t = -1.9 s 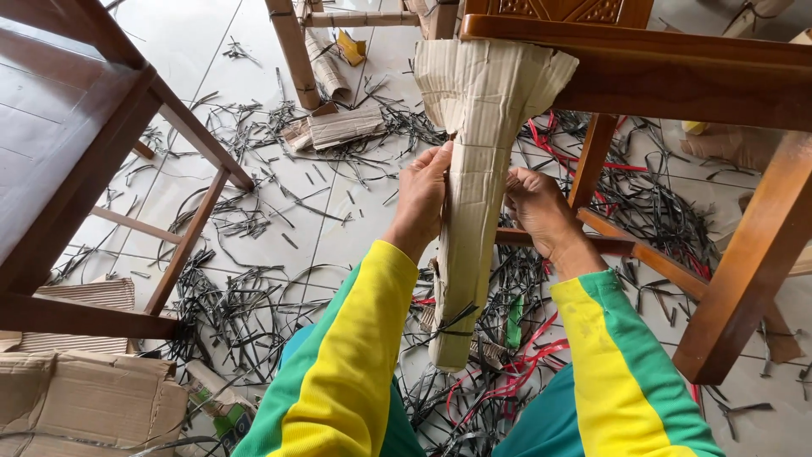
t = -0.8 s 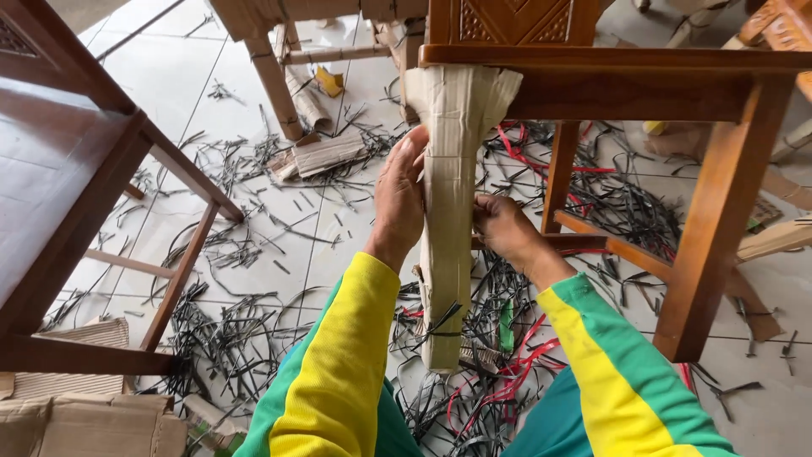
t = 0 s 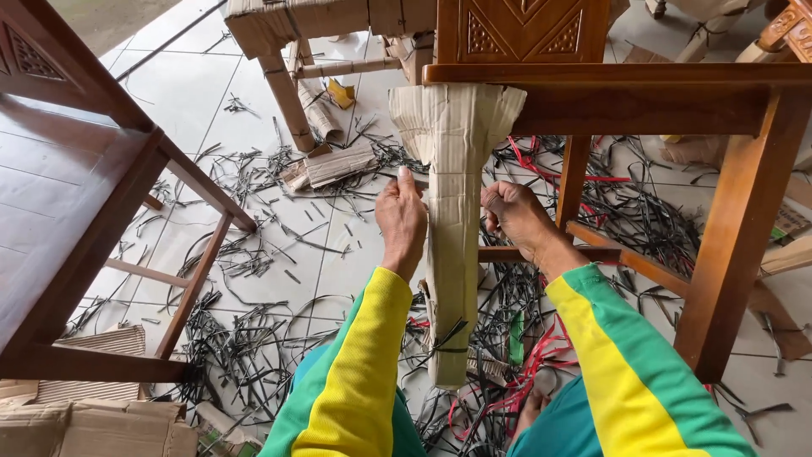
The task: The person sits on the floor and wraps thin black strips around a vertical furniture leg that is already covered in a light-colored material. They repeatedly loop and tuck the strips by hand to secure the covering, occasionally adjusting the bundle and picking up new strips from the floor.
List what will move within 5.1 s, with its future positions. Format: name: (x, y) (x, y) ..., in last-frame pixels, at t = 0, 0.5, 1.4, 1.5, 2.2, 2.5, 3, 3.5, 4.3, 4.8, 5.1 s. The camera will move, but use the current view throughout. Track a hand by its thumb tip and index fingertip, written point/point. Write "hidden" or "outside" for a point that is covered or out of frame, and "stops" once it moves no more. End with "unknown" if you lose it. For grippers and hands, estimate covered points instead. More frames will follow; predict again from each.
thin black plastic strip: hidden hidden hidden hidden (545, 238) (560, 245) (559, 251) (538, 240) (553, 255) (545, 251) (560, 250)
left hand: (404, 168)/(422, 191) (425, 179)/(427, 185) (448, 192)/(450, 190) (439, 185)/(442, 183) (533, 240)/(536, 241) (538, 243)/(533, 243) (568, 257)/(569, 255) (543, 236)/(546, 236) (567, 258)/(553, 261) (566, 260)/(553, 263) (559, 256)/(555, 255)
right hand: (480, 193)/(482, 204) (480, 186)/(484, 197) (480, 194)/(482, 206) (499, 185)/(498, 198) (566, 217)/(558, 234) (601, 237)/(589, 228) (563, 264)/(548, 244) (555, 245)/(550, 251) (560, 252)/(551, 259) (556, 246)/(548, 248) (566, 241)/(560, 237)

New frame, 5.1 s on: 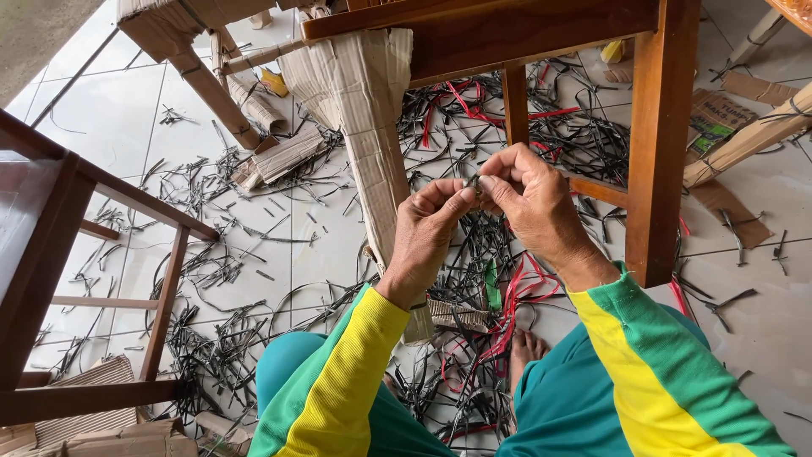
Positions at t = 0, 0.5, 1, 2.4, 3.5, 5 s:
thin black plastic strip: (476, 184) (460, 182) (471, 185) (461, 194) (462, 194) (452, 152)
left hand: (472, 190)/(473, 190) (467, 185)/(466, 187) (469, 199)/(472, 189) (467, 194)/(475, 203) (456, 174)/(460, 173) (380, 169)/(383, 164)
right hand: (480, 174)/(476, 172) (491, 188)/(470, 182) (478, 176)/(479, 174) (466, 193)/(461, 182) (464, 212)/(464, 212) (539, 153)/(538, 156)

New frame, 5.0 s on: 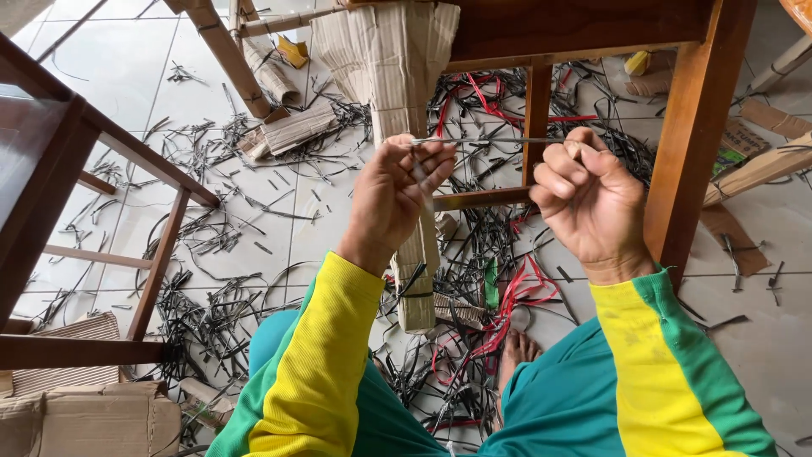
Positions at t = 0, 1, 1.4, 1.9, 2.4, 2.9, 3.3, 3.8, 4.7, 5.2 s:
thin black plastic strip: (488, 140) (404, 84) (411, 93) (415, 109) (404, 106) (406, 101) (409, 93) (424, 81) (411, 60) (391, 66)
left hand: (409, 149)/(412, 144) (328, 94)/(335, 94) (396, 96)/(403, 96) (408, 120)/(419, 122) (370, 74)/(374, 77) (405, 107)/(363, 31) (429, 85)/(350, 37) (422, 85)/(354, 20) (416, 73)/(414, 58) (406, 65)/(407, 70)
right hand: (580, 151)/(579, 154) (499, 66)/(493, 91) (447, 96)/(442, 111) (441, 110)/(432, 123) (439, 96)/(441, 106) (439, 93)/(437, 107) (432, 94)/(439, 110) (449, 74)/(452, 84) (415, 50)/(431, 70) (407, 81)/(406, 62)

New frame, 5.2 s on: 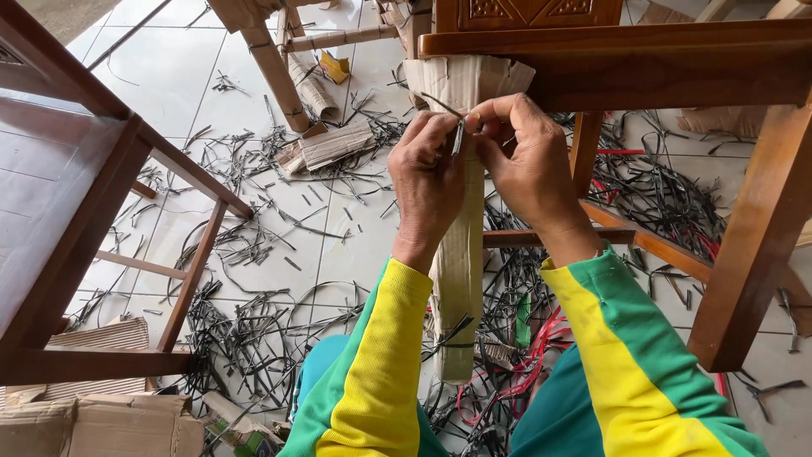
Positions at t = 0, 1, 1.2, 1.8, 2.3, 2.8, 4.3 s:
thin black plastic strip: (457, 119) (475, 121) (470, 123) (491, 121) (470, 121) (474, 126) (438, 135)
left hand: (474, 121)/(474, 126) (463, 141)/(474, 124) (462, 140)/(448, 123) (482, 135)/(488, 124) (464, 105)/(467, 119) (468, 120)/(445, 102) (420, 121)/(436, 138)
right hand: (470, 134)/(473, 116) (484, 122)/(490, 122) (479, 121)/(483, 123) (496, 116)/(484, 135) (489, 120)/(490, 120) (477, 133)/(483, 133) (524, 130)/(519, 154)

